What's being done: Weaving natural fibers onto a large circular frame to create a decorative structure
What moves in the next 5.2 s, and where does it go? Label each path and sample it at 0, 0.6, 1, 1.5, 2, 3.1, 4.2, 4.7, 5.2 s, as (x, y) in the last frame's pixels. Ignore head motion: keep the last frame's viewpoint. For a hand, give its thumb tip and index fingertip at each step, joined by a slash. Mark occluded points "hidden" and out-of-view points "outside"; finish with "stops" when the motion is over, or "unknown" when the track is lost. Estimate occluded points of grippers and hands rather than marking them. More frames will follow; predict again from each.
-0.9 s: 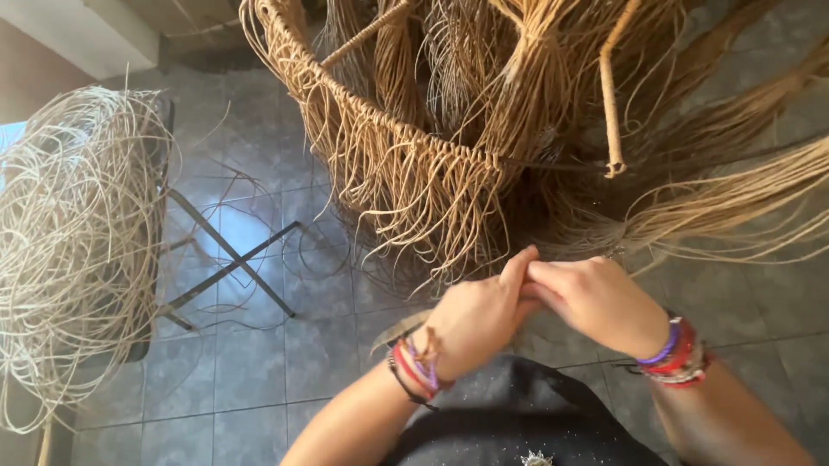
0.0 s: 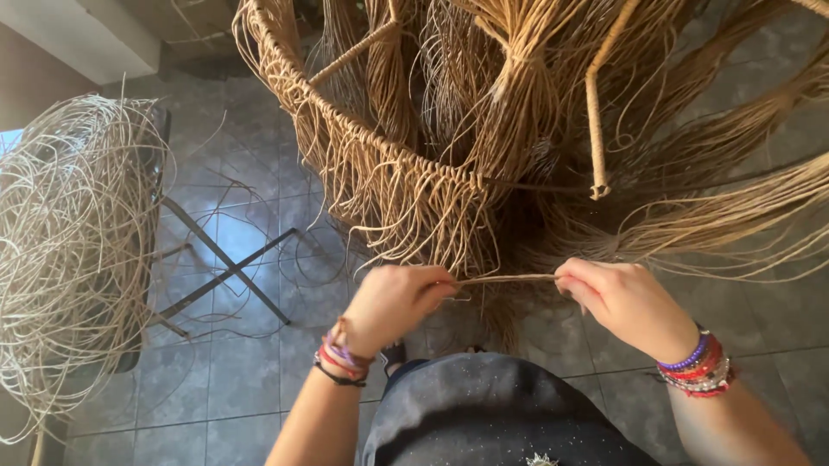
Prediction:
single tan fiber strand: (505, 278) (512, 278) (520, 283) (507, 195) (537, 225) (527, 209) (506, 227) (513, 201) (508, 224)
left hand: (463, 293)/(462, 280) (488, 280)/(486, 283) (474, 264)/(474, 244) (525, 217)/(508, 179) (531, 231)/(526, 233) (473, 223)/(478, 184) (402, 207)/(422, 184) (370, 232)/(388, 227) (489, 194)/(516, 209)
right hand: (563, 288)/(560, 292) (551, 283)/(539, 288) (595, 241)/(571, 234) (525, 191)/(522, 180) (536, 260)/(532, 237) (540, 232)/(528, 232) (521, 245)/(498, 248) (525, 241)/(500, 236) (511, 240)/(509, 224)

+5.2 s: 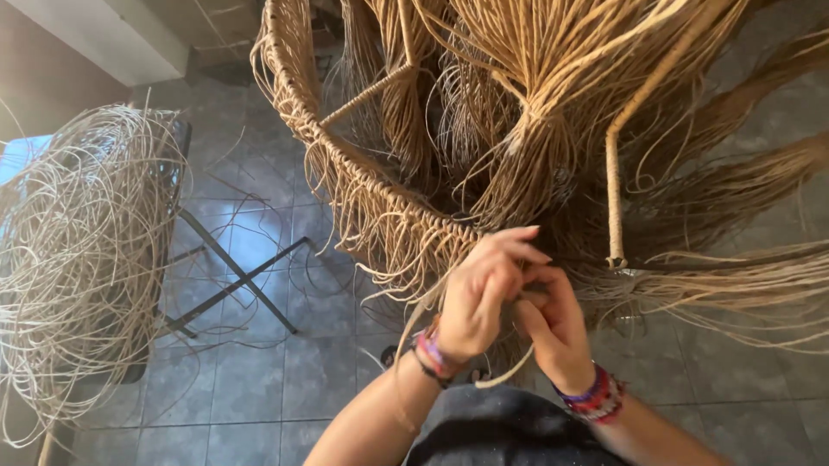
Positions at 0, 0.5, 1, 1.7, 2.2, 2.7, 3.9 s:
single tan fiber strand: (518, 291) (518, 262) (513, 270) (476, 258) hidden hidden hidden
left hand: (498, 271)/(526, 281) (459, 154)/(475, 201) (478, 305)/(501, 342) (435, 295)/(452, 322) (323, 309)/(347, 300) (17, 377)/(34, 366) outside/(15, 243)
right hand: (521, 302)/(520, 283) (531, 307)/(514, 312) (507, 335)/(500, 305) (489, 262)/(531, 264) (367, 375)/(339, 360) (94, 391)/(57, 371) outside

